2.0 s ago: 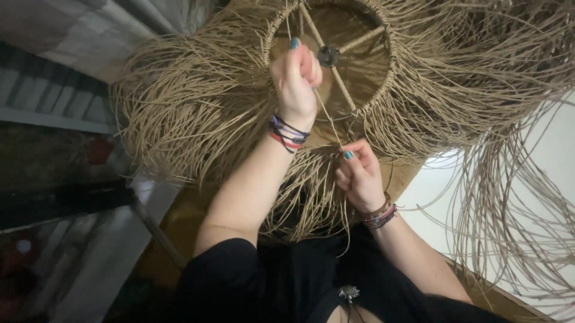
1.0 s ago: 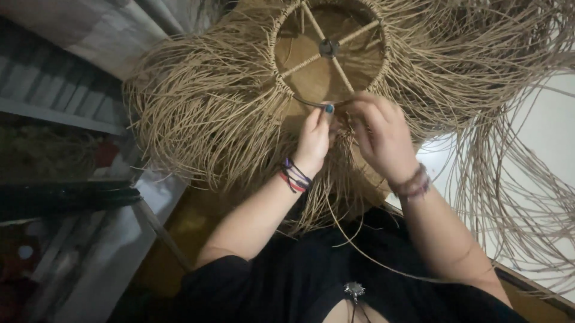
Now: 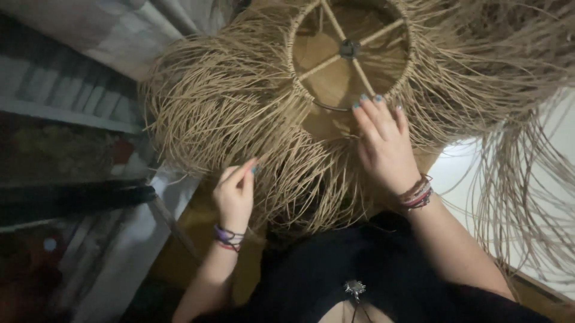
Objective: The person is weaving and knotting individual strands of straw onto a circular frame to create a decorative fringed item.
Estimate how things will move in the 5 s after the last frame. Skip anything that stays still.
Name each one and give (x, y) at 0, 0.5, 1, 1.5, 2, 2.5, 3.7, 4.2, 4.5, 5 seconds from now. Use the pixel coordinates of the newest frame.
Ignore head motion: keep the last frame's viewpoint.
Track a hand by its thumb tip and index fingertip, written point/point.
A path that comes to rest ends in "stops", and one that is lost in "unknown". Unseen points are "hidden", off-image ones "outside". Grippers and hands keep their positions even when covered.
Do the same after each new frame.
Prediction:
tan straw strand: hidden hidden hidden outside (557, 220) (499, 241) (443, 272) (430, 303) (395, 264) (401, 243)
left hand: (251, 172)/(254, 161) (435, 201)/(449, 198) (547, 175)/(536, 172) outside (536, 174)/(545, 158) (476, 222)/(495, 210) (472, 227)/(480, 226) (428, 144)/(451, 158) (413, 157)/(434, 151) (424, 155)/(456, 151)
right hand: (364, 138)/(355, 108) (488, 202)/(504, 177) (527, 214)/(534, 206) (563, 219)/outside outside (563, 216)/(541, 217) (571, 175)/(549, 188) (465, 237)/(450, 250) (452, 213)/(441, 208) (440, 220)/(431, 217)

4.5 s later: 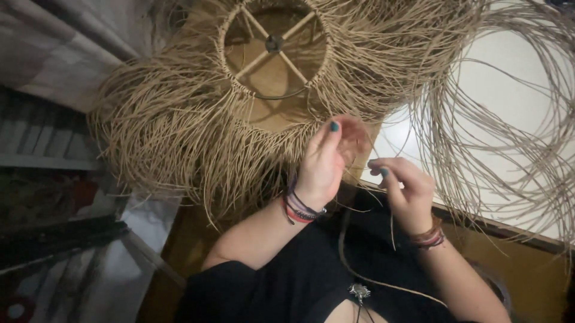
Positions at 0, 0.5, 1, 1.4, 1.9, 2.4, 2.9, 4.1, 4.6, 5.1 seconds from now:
tan straw strand: (344, 224) (347, 205) (369, 219) (317, 162) (324, 168) (293, 164) (293, 131) (306, 99) (293, 106) (292, 112)
left hand: (336, 126)/(352, 117) (342, 120)/(367, 112) (341, 104)/(357, 112) (230, 113)/(232, 106) (305, 185)/(311, 169) (235, 180)/(247, 177) (269, 141)/(275, 114) (311, 78)/(313, 86) (282, 98)/(267, 63) (242, 180)/(240, 149)
right hand: (381, 168)/(373, 166) (378, 179)/(371, 178) (374, 154)/(365, 168) (393, 173)/(388, 177) (339, 168)/(328, 164) (341, 159)/(333, 162) (330, 105)/(316, 113) (317, 107)/(316, 92) (309, 123)/(297, 128) (298, 124)/(289, 130)

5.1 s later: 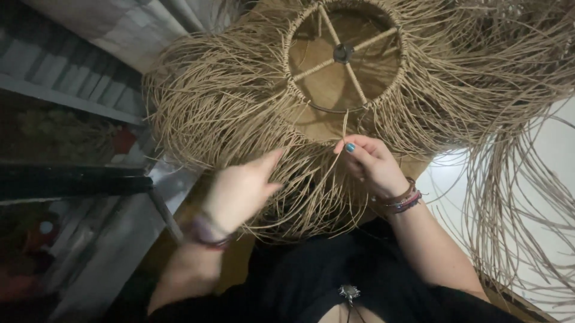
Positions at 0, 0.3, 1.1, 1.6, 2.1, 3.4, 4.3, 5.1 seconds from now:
tan straw strand: (345, 133) (344, 121) (330, 113) (324, 130) (327, 122) hidden hidden hidden
left hand: (275, 188)/(281, 156) (340, 142)/(346, 149) (304, 45)/(311, 76) (303, 182)/(314, 202) (334, 114)/(335, 104) (304, 189)/(315, 183) (493, 192)/(489, 182) (465, 173)/(477, 157)
right hand: (347, 145)/(336, 149) (352, 146)/(345, 139) (346, 148)/(344, 149) (329, 157)/(312, 148) (350, 130)/(347, 126) (380, 190)/(388, 157) (484, 216)/(484, 212) (513, 229)/(491, 224)

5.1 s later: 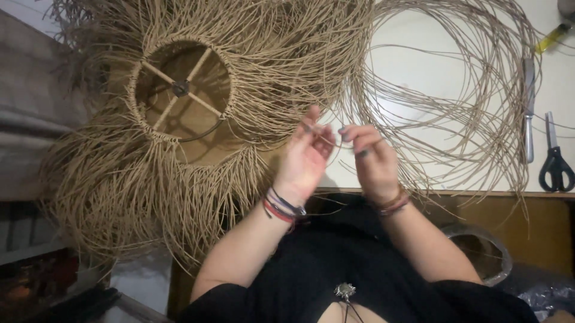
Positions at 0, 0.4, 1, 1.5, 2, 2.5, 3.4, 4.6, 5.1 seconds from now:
tan straw strand: (336, 145) (352, 126) (317, 176) (313, 174) (291, 177) (290, 213) (290, 201) (259, 179) (263, 179)
left hand: (312, 124)/(315, 108) (256, 98)/(266, 85) (261, 125)/(278, 117) (292, 177)/(303, 184) (272, 190)/(281, 169) (271, 175)/(302, 165) (221, 126)/(255, 146) (81, 150)/(104, 149) (76, 168)/(95, 175)
right hand: (360, 146)/(350, 151) (429, 123)/(420, 124) (334, 182)/(333, 197) (318, 138)/(315, 147) (301, 168)/(296, 167) (299, 179)/(292, 180) (280, 179)/(279, 187) (373, 200)/(364, 203) (381, 181)/(376, 180)

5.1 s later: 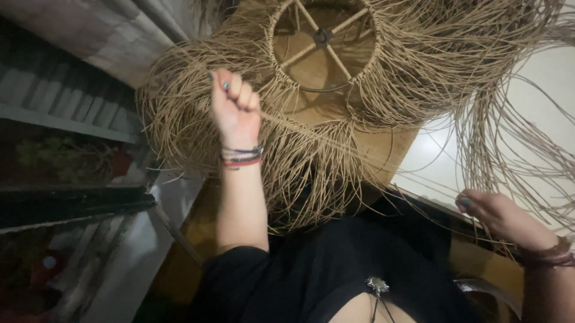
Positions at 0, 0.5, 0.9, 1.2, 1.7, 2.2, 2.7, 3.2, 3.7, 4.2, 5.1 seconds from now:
tan straw strand: (359, 156) (347, 206) (318, 93) (318, 91) (335, 104) (338, 103) (334, 108) (327, 100) (330, 95) (325, 90) (324, 103)
left hand: (209, 74)/(226, 87) (211, 120)/(210, 107) (316, 123)/(316, 105) (320, 96)/(317, 86) (361, 138)/(362, 136) (344, 72)/(347, 72) (324, 132)/(311, 97) (333, 145)/(334, 108) (328, 51)/(317, 82) (309, 17)/(310, 53) (316, 89)/(325, 100)
right hand: (463, 207)/(454, 204) (403, 145)/(402, 157) (332, 82)/(338, 78) (331, 93)/(330, 81) (349, 133)/(342, 139) (348, 121)/(344, 118) (342, 119)/(339, 130) (331, 119)/(328, 127) (340, 107)/(339, 103) (341, 124)/(340, 125) (330, 150)/(332, 147)

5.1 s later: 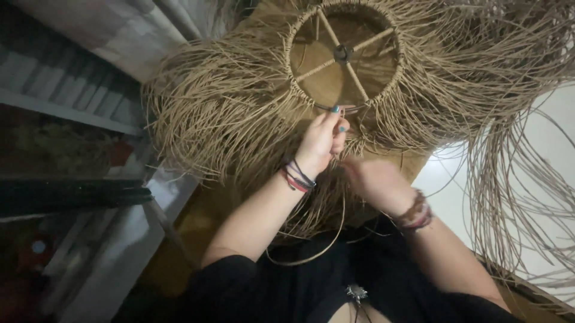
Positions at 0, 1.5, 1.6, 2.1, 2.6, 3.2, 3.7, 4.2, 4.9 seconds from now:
tan straw strand: hidden hidden hidden hidden (502, 195) (450, 212) (481, 198) (465, 279) (457, 169)
left hand: (336, 106)/(343, 119) (259, 195)/(253, 179) (290, 186)/(291, 168) (469, 170)/(460, 152) (459, 161)/(468, 169) (412, 234)/(419, 244) (465, 116)/(481, 116) (448, 211)/(466, 195) (367, 130)/(386, 131)
right hand: (343, 170)/(344, 167) (319, 141)/(299, 118) (325, 161)/(303, 136) (480, 221)/(479, 211) (547, 208)/(537, 201) (495, 174)/(481, 170) (498, 215)/(486, 224) (502, 157)/(490, 165) (541, 172)/(512, 171)

